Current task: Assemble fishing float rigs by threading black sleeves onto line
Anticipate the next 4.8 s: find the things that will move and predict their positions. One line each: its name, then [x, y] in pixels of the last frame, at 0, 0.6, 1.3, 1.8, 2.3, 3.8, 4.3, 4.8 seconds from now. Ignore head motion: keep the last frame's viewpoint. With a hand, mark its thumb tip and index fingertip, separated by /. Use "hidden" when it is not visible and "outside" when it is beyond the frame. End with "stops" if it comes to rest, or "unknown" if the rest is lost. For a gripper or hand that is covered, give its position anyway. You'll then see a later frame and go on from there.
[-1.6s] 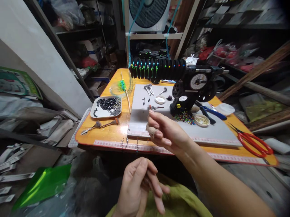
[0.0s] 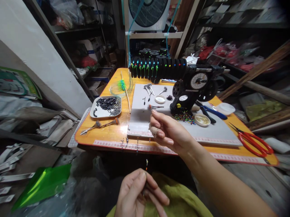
thin fishing line rig with black sleeves and beads: [147, 159] [146, 142] [150, 140] [150, 156] [146, 148] [155, 109] [153, 133] [151, 128]
left hand: [144, 171]/[155, 188] [145, 153]/[144, 142] [153, 144]/[155, 157] [151, 154]/[155, 166] [144, 145]/[152, 152] [154, 111]/[157, 112] [151, 129]/[160, 141] [147, 124]/[163, 127]
right hand: [151, 109]/[159, 126] [148, 113]/[144, 122] [149, 108]/[156, 126] [148, 109]/[154, 126] [151, 107]/[157, 124] [153, 93]/[155, 106] [151, 99]/[155, 112] [153, 98]/[148, 109]

